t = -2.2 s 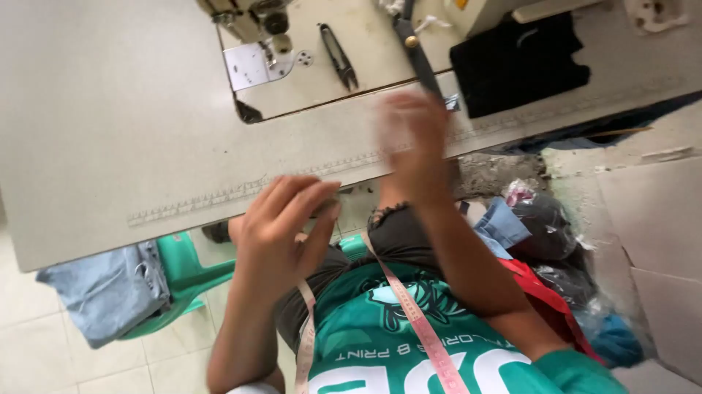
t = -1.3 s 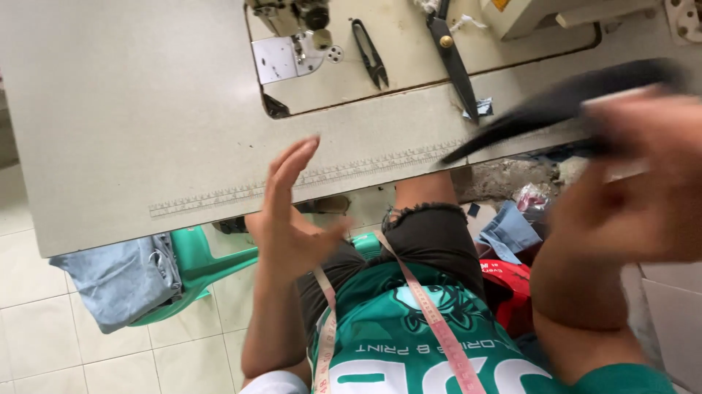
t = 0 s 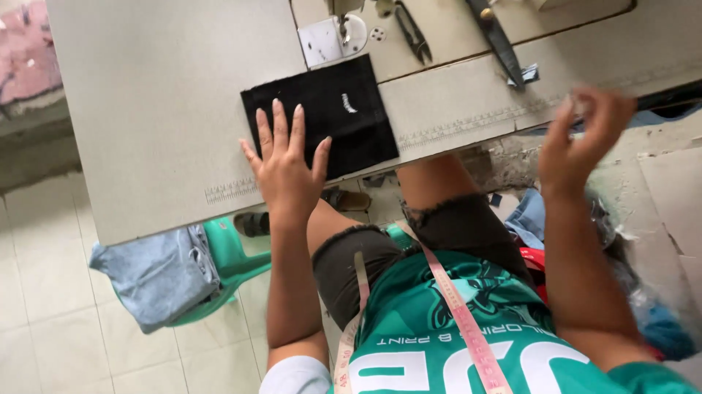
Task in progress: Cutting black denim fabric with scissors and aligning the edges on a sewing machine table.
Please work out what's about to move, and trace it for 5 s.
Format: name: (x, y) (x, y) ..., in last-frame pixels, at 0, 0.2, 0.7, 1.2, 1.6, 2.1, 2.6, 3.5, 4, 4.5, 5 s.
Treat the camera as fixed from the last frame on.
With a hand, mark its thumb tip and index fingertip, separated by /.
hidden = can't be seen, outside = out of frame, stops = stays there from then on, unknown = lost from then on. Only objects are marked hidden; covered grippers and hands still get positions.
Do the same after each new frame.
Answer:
large scissors with white-wrapped handles: (488, 22) (488, 22) (488, 22) (488, 22) (488, 22) (519, 28) (402, 180) (257, 246) (283, 278) (283, 268) (280, 257)
left hand: (330, 142)/(302, 109) (340, 134)/(315, 104) (372, 113)/(364, 121) (457, 166)/(464, 137) (412, 134)/(418, 114) (349, 157)/(360, 140) (322, 219)/(351, 234) (304, 296)/(297, 291) (286, 349)/(301, 326) (291, 340)/(300, 326) (291, 326)/(299, 311)
right hand: (566, 103)/(571, 93) (501, 44)/(519, 19) (538, 90)/(532, 72) (542, 92)/(529, 71) (565, 117)/(566, 76) (525, 51)/(535, 29) (457, 175)/(421, 166) (285, 175)/(286, 162) (283, 177)/(285, 175) (279, 159)/(283, 160) (272, 168)/(273, 162)

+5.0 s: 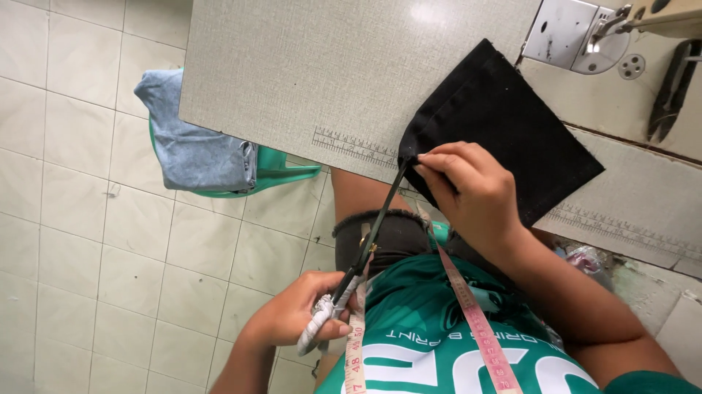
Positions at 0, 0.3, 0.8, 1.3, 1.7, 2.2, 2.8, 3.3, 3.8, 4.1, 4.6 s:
black denim piece with seams: (500, 137) (493, 142) (488, 139) (486, 140) (481, 138) (479, 138) (473, 142) stops
large scissors with white-wrapped handles: (365, 252) (362, 244) (357, 245) (353, 224) (356, 223) (360, 221) (355, 217) (363, 201) (367, 194) (381, 185) (381, 190)
left hand: (348, 330)/(355, 311) (342, 328)/(347, 314) (343, 328)/(326, 314) (322, 302)/(324, 285) (339, 295)/(337, 278) (356, 296)/(351, 283) (329, 290)/(324, 288) (339, 283)/(327, 273) (334, 278)/(332, 268) (355, 269)/(351, 261) (350, 279)/(365, 265)
right hand: (419, 165)/(424, 160) (411, 176)/(412, 173) (404, 180)/(406, 178) (401, 178)/(405, 186) (397, 181)/(401, 186) (396, 186)/(399, 184) (414, 180)/(465, 117) (413, 181)/(459, 117) (413, 182)/(460, 117) (414, 181)/(460, 117) (415, 189)/(463, 103)

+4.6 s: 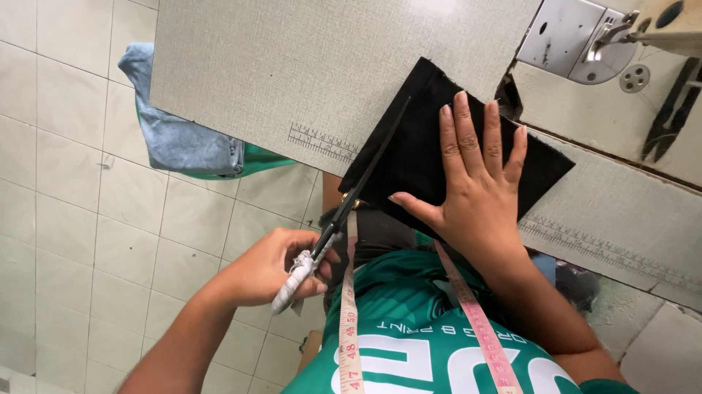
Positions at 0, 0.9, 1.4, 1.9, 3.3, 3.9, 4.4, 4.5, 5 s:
black denim piece with seams: (454, 153) (455, 154) (455, 154) (451, 170) (431, 180) (428, 186) (428, 179) (426, 182) (494, 202)
large scissors with white-wrapped handles: (351, 197) (348, 194) (347, 207) (347, 218) (350, 207) (362, 200) (338, 149) (322, 132) (250, 73)
left hand: (316, 285)/(333, 270) (313, 277)/(317, 266) (312, 294)/(325, 281) (308, 298)/(323, 289) (307, 275)/(295, 271) (336, 267)/(334, 262) (348, 237)/(329, 221) (358, 216)/(317, 194) (311, 139)/(278, 119)
right hand: (389, 196)/(445, 110) (389, 197)/(428, 116) (403, 185)/(444, 108) (439, 119)/(462, 113) (429, 150)/(424, 93) (415, 163)/(409, 106) (439, 163)/(437, 128) (458, 193)/(446, 160) (684, 286)/(681, 256)

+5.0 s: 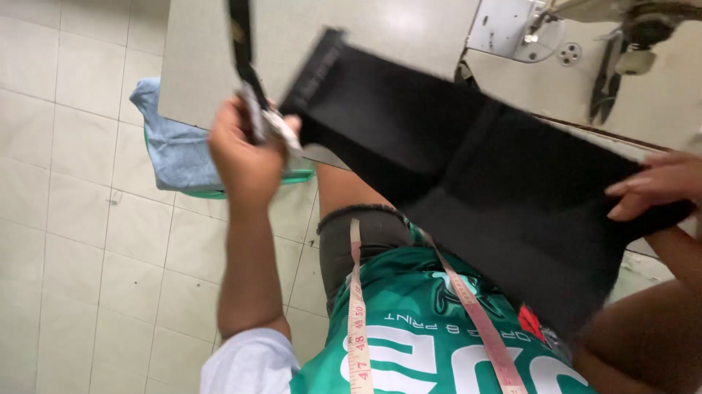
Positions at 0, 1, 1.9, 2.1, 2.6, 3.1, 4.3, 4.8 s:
black denim piece with seams: (466, 164) (426, 129) (426, 129) (426, 129) (426, 129) (423, 130) (398, 118) (365, 98)
large scissors with white-wrapped handles: (246, 66) (338, 253) (370, 227) (367, 226) (363, 232) (378, 215) (400, 187) (421, 161)
left hand: (300, 122)/(271, 105) (313, 327)/(304, 316) (335, 302)/(333, 283) (337, 300)/(332, 271) (323, 305)/(324, 294) (344, 288)/(341, 275) (355, 252)/(356, 244) (374, 234)/(376, 230)
right hand: (646, 219)/(631, 186) (430, 174)/(443, 128) (424, 184)/(454, 138) (424, 184)/(453, 138) (420, 185)/(456, 139) (423, 179)/(474, 128) (426, 182)/(471, 129) (431, 183)/(470, 130)

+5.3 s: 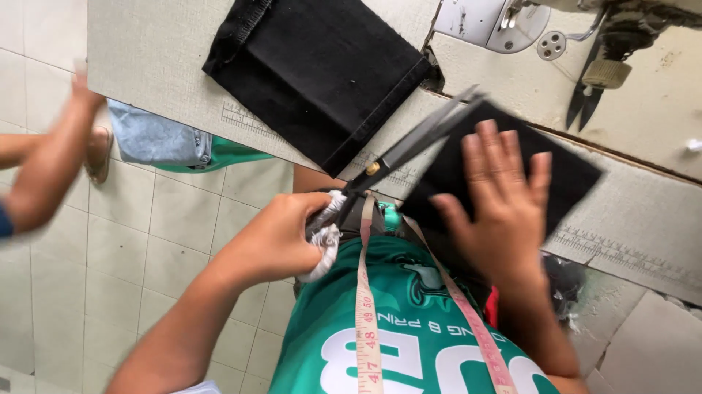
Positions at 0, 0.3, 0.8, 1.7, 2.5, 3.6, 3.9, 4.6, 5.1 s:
black denim piece with seams: (318, 74) (318, 74) (318, 74) (306, 81) (329, 102) (334, 112) (324, 115) (325, 121) (324, 123)
large scissors with white-wrapped handles: (374, 170) (302, 140) (259, 150) (282, 185) (301, 244) (303, 235) (309, 222) (311, 220) (319, 218)
plain black denim square: (502, 181) (542, 176) (548, 175) stops
left hand: (307, 247)/(311, 238) (294, 237)/(300, 213) (254, 229)/(232, 234) (267, 259)/(271, 246) (250, 310)/(267, 280) (245, 300)/(243, 284) (252, 286)/(249, 268) (251, 281)/(247, 266) (261, 277)/(263, 259)
right hand: (436, 194)/(471, 138) (445, 161)/(434, 138) (402, 182)/(370, 168) (357, 119)/(368, 131) (350, 153)/(368, 122) (352, 169)/(370, 136) (345, 181)/(364, 143) (350, 186)/(364, 150) (366, 190)/(363, 182)

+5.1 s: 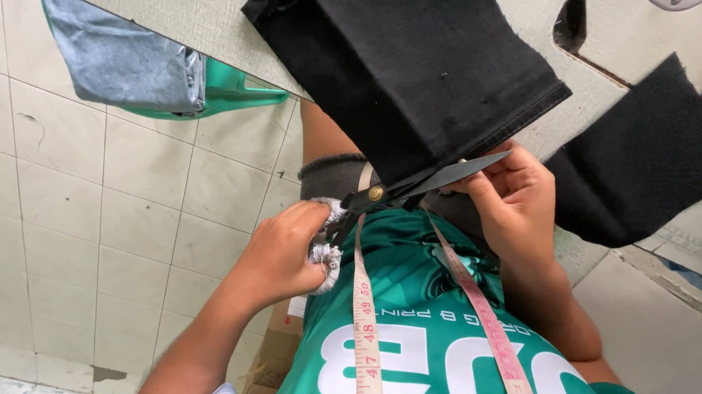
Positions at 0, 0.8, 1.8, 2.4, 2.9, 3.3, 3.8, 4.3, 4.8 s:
black denim piece with seams: (408, 79) (410, 76) (405, 69) (400, 69) (397, 67) (389, 59) (392, 54) (410, 71) (377, 31)
large scissors with white-wrapped handles: (376, 194) (385, 192) (393, 184) (421, 181) (438, 179) (430, 195) (282, 160) (252, 78) outside
thin black denim strip: (422, 197) (427, 196) hidden (423, 200) (423, 198) (433, 216) hidden hidden hidden
left hand: (308, 261)/(312, 241) (317, 256)/(322, 235) (316, 245)/(343, 219) (331, 239)/(354, 213) (346, 240)/(368, 206) (341, 252)/(379, 213) (330, 247)/(322, 210) (342, 155)/(316, 131) outside
right hand: (463, 170)/(459, 160) (461, 174)/(458, 160) (507, 168)/(493, 155) (493, 174)/(481, 165) (489, 178)/(478, 170) (457, 202)/(443, 197) outside (525, 12)/outside (502, 142)/(515, 125)

